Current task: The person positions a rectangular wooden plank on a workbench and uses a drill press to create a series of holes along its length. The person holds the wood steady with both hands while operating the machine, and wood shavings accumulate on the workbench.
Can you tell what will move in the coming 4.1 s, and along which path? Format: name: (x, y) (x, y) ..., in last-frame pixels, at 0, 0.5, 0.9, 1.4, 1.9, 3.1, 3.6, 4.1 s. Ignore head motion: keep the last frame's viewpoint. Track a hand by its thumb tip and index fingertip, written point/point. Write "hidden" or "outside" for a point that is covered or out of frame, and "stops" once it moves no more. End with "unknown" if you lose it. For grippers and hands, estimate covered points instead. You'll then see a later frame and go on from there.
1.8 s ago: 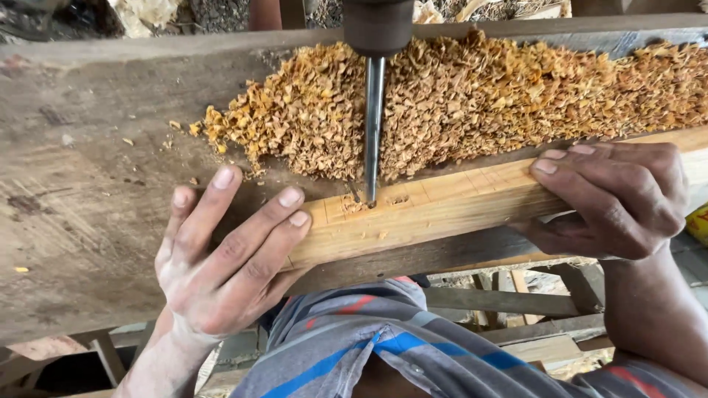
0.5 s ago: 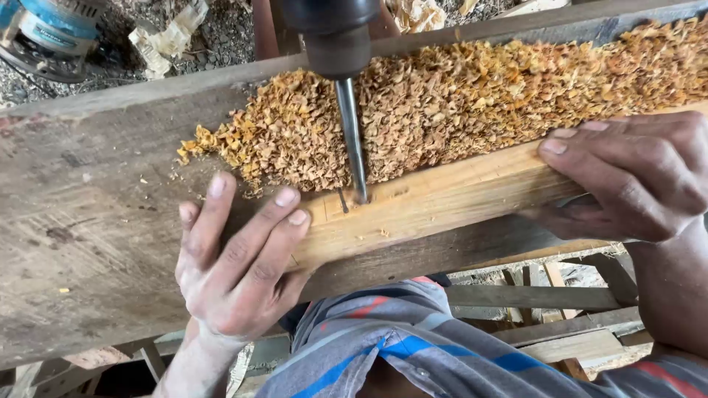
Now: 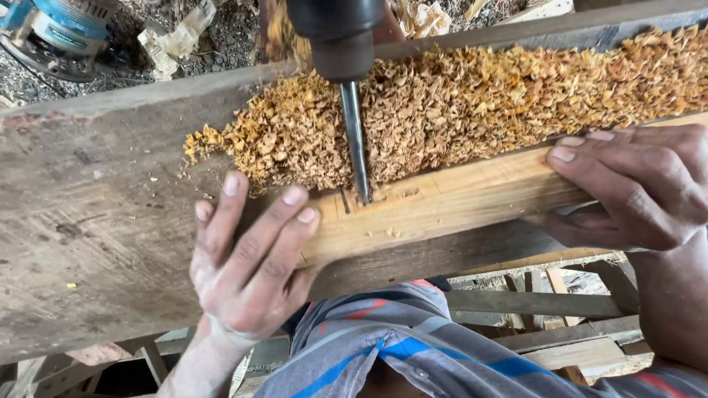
light rectangular wooden plank: (507, 186) (506, 182) (491, 224) (464, 228) (470, 198) (460, 205) (479, 199) (480, 194)
left hand: (312, 248)/(313, 212) (308, 242)/(314, 208) (343, 293)/(309, 264) (330, 247)/(323, 247) (314, 221)/(311, 217) (290, 234)/(306, 218) (292, 239)/(309, 212) (299, 218)/(315, 211)
right hand: (520, 217)/(560, 157) (524, 214)/(564, 154) (495, 237)/(516, 207) (477, 248)/(498, 209) (493, 225)/(513, 175) (497, 230)/(513, 179) (496, 229)/(520, 172) (496, 230)/(520, 170)

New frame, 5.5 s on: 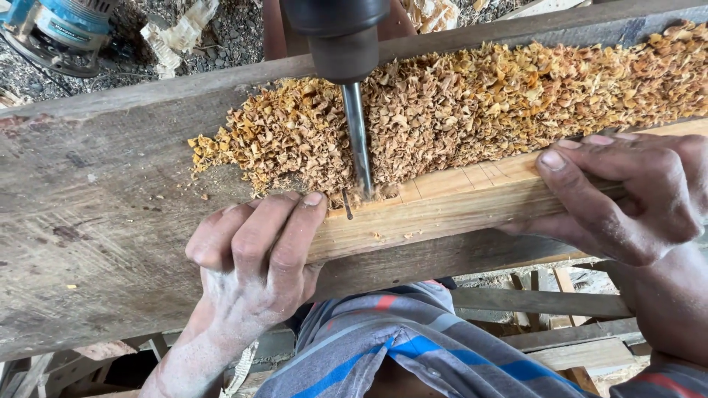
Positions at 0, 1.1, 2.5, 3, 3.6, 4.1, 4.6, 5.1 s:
light rectangular wooden plank: (500, 193) (496, 191) (492, 196) (489, 195) (505, 192) (502, 201) (492, 203) (485, 203)
left hand: (305, 237)/(312, 201) (292, 214)/(301, 198) (289, 235)/(290, 211) (322, 255)/(292, 225) (306, 222)/(308, 207) (316, 215)/(305, 206) (277, 241)/(299, 211) (296, 257)/(240, 202)
right hand: (513, 213)/(553, 159) (504, 219)/(549, 159) (498, 220)/(541, 156) (508, 223)/(531, 160) (509, 231)/(551, 164) (515, 220)/(556, 164) (504, 230)/(548, 167) (490, 227)/(539, 167)

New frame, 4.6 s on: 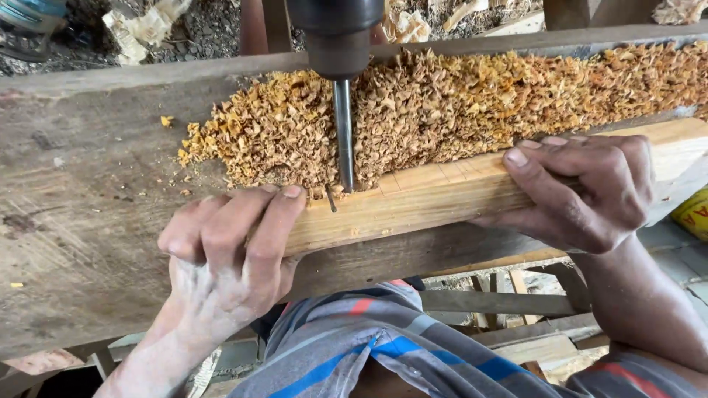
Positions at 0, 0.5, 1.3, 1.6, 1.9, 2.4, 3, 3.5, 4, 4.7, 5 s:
light rectangular wooden plank: (470, 188) (464, 187) (475, 183) (483, 189) (484, 185) (489, 180) (482, 181) (477, 184) (479, 182) (466, 187) (476, 191)
left hand: (267, 221)/(291, 191) (287, 236)/(231, 181) (284, 219)/(279, 188) (319, 240)/(283, 195) (319, 222)/(283, 195) (345, 241)/(297, 181) (306, 225)/(288, 182) (286, 218)/(275, 184) (297, 217)/(277, 185) (285, 222)/(261, 190) (255, 230)/(280, 187)
right hand: (478, 217)/(517, 159) (466, 214)/(510, 158) (497, 198)/(522, 160) (489, 212)/(531, 160) (491, 212)/(532, 157) (492, 208)/(543, 151) (491, 205)/(534, 150) (490, 213)/(523, 157) (487, 216)/(520, 155) (471, 213)/(512, 157) (478, 219)/(526, 157)

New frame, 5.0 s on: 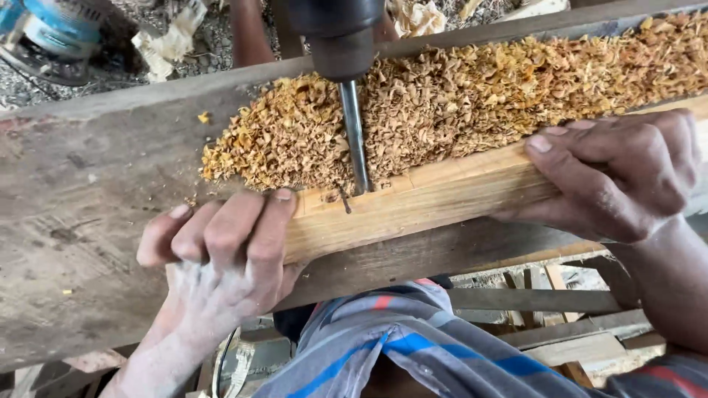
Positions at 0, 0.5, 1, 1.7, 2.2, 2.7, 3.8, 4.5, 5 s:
light rectangular wooden plank: (485, 186) (470, 186) (472, 182) (461, 182) (473, 171) (512, 161) (527, 165) (523, 240) (488, 314)
left hand: (258, 240)/(278, 196) (252, 238)/(250, 198) (299, 253)/(253, 200) (261, 234)/(260, 202) (263, 231)/(254, 190) (312, 212)/(314, 172) (285, 224)/(303, 181) (353, 295)/(322, 275) (349, 338)/(343, 367)
right hand: (491, 215)/(540, 145) (479, 211)/(521, 152) (481, 214)/(498, 144) (478, 216)/(489, 159) (474, 208)/(520, 131) (513, 205)/(570, 128) (506, 206)/(572, 126) (482, 274)/(535, 217) (562, 294)/(574, 290)

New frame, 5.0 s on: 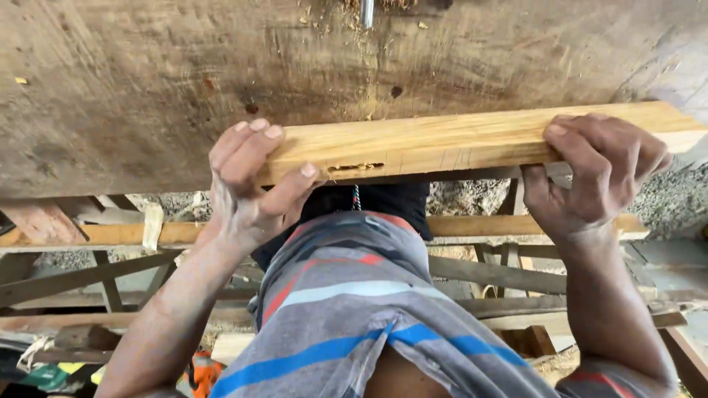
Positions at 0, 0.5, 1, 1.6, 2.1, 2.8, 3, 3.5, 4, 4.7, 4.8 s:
light rectangular wooden plank: (465, 144) (486, 120) (501, 60) outside outside outside outside outside outside outside outside
left hand: (318, 171)/(307, 172) (331, 154)/(314, 111) (292, 86)/(297, 49) outside outside outside outside outside outside outside outside
right hand: (540, 145)/(554, 135) (546, 148)/(620, 73) (472, 116)/(506, 46) outside outside outside outside outside outside outside (514, 2)/outside

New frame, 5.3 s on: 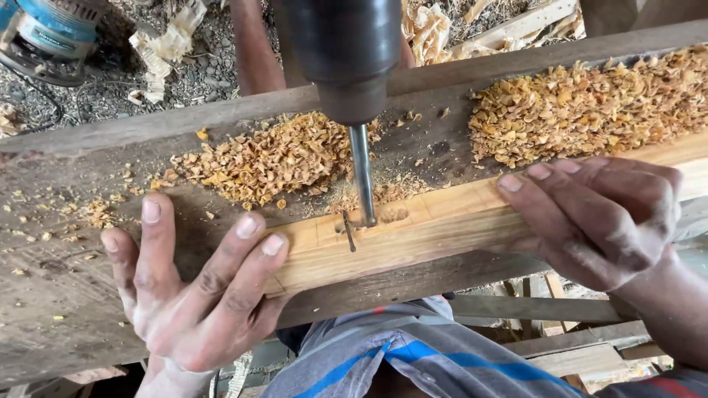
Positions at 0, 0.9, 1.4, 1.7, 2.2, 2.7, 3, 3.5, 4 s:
light rectangular wooden plank: (485, 214) (472, 353) (466, 356) (463, 357) (482, 377) (471, 332) (468, 327) hidden hidden
left hand: (273, 294)/(280, 242) (298, 391)/(306, 394) (420, 395)/(408, 379) (372, 376)/(402, 388) (313, 392)/outside (289, 370)/(302, 385) outside outside outside
right hand: (511, 244)/(508, 177) (479, 352)/(501, 359) (502, 366)/(489, 383) (487, 367)/(484, 383) (505, 369)/(498, 382) (511, 329)/(503, 334) (569, 340)/(584, 330) unknown

